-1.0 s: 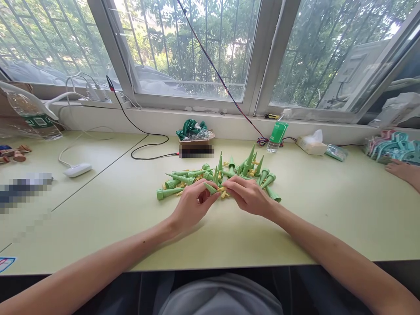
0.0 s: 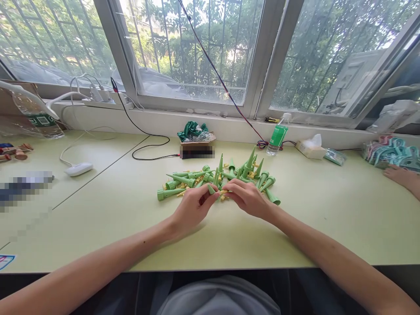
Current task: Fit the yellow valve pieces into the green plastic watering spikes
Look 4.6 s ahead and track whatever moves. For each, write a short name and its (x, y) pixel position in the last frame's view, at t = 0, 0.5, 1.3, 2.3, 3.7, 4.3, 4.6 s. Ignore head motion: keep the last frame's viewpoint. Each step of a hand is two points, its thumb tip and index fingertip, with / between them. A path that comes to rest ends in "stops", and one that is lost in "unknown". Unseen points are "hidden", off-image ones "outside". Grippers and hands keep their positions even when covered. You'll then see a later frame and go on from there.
left hand: (218, 193)/(217, 197) (219, 194)/(215, 201) (218, 197)/(216, 201) (219, 198)/(215, 203) (219, 200)/(214, 206) (221, 200)/(211, 209) (220, 200)/(210, 209)
right hand: (227, 194)/(224, 194) (226, 197)/(225, 193) (225, 197)/(224, 197) (224, 199)/(225, 199) (223, 202)/(227, 204) (222, 202)/(229, 206) (222, 202)/(227, 203)

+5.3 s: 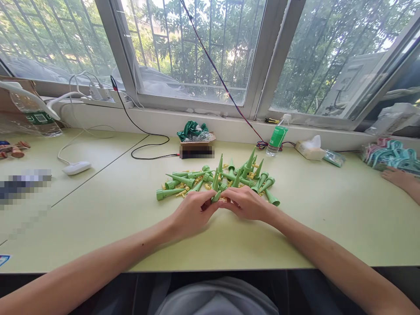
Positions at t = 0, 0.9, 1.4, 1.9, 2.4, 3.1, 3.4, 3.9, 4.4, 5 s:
green plastic watering spike: (217, 196) (216, 196) (216, 194) (217, 196) (216, 195) (218, 195) (219, 197) (218, 198) (213, 200) (194, 159)
yellow valve piece: (222, 199) (221, 200) (221, 200) (221, 200) (221, 199) (221, 200) (222, 201) (222, 200) (220, 196) (199, 161)
left hand: (219, 202)/(211, 209) (219, 202)/(211, 209) (219, 200)/(206, 209) (220, 202)/(209, 209) (218, 200)/(206, 208) (220, 201)/(206, 209) (222, 202)/(207, 211) (220, 204)/(207, 211) (212, 204)/(218, 202) (200, 161)/(193, 164)

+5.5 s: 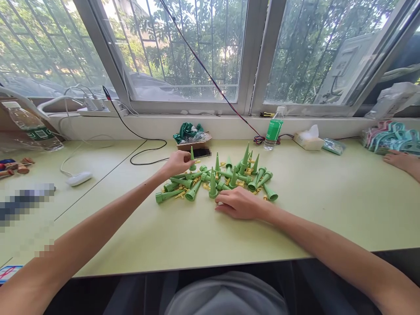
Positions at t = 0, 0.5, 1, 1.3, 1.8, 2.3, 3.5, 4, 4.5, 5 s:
green plastic watering spike: (194, 176) (194, 176) (194, 176) (197, 175) (196, 169) (197, 171) (194, 168) (204, 195) stops
left hand: (196, 162)/(189, 166) (196, 167)/(192, 170) (197, 175)/(192, 178) (199, 178)/(193, 181) (195, 174)/(192, 173) (195, 177)/(190, 180) (198, 173)/(191, 177) (212, 188)/(206, 194) (209, 184)/(206, 190) (185, 198)/(182, 201)

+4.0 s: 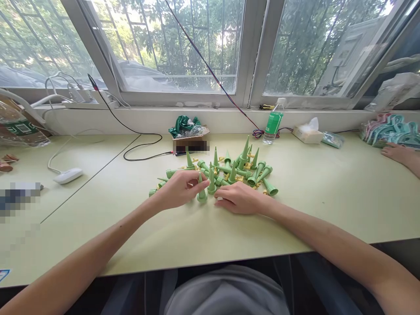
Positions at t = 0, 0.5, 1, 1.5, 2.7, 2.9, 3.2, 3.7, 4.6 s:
yellow valve piece: hidden hidden (182, 194) (180, 194) (209, 201) (214, 202) (215, 200) stops
left hand: (210, 183)/(204, 189) (207, 180)/(203, 185) (181, 194)/(179, 198) (178, 194)/(177, 200) (216, 206)/(206, 211) (213, 203)/(196, 210) (215, 210)/(194, 218) (215, 211)/(199, 222) (205, 183)/(201, 187)

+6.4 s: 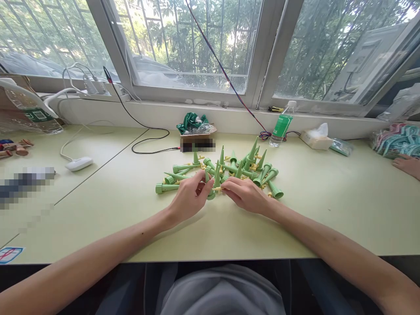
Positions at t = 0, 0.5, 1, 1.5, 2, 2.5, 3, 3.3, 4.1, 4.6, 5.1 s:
green plastic watering spike: (209, 186) (210, 189) (210, 191) (210, 191) (209, 191) (211, 193) (213, 195) (214, 196) (215, 192) (217, 189) (218, 191)
left hand: (213, 182)/(210, 185) (214, 185)/(207, 191) (214, 186)/(211, 191) (214, 184)/(209, 191) (214, 183)/(210, 189) (215, 186)/(212, 193) (216, 189)/(210, 200) (216, 189)/(211, 201) (218, 192)/(217, 197) (208, 185)/(216, 191) (216, 185)/(216, 188)
right hand: (225, 191)/(222, 192) (224, 192)/(221, 192) (224, 193)/(221, 195) (222, 197)/(218, 193) (221, 198)/(220, 196) (220, 200)/(222, 199) (220, 202)/(221, 202) (223, 199)/(222, 203) (222, 194)/(231, 202) (226, 189)/(233, 197) (228, 191)/(230, 195)

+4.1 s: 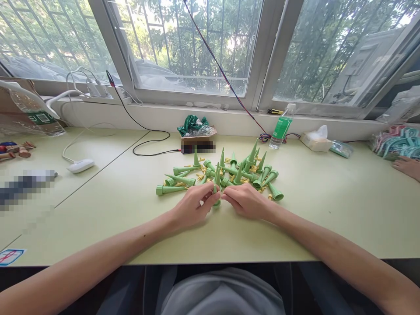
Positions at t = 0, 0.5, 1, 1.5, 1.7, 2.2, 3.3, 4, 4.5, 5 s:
left hand: (218, 194)/(218, 199) (208, 187)/(217, 193) (216, 187)/(216, 190) (220, 187)/(221, 188) (221, 191)/(220, 184) (223, 196)/(218, 187) stops
right hand: (223, 197)/(231, 204) (227, 191)/(234, 199) (228, 193)/(231, 197) (229, 191)/(231, 196) (229, 190)/(231, 195) (229, 189)/(231, 196) (228, 192)/(229, 198) (226, 191)/(229, 197) (228, 189)/(231, 197) (228, 189)/(236, 200)

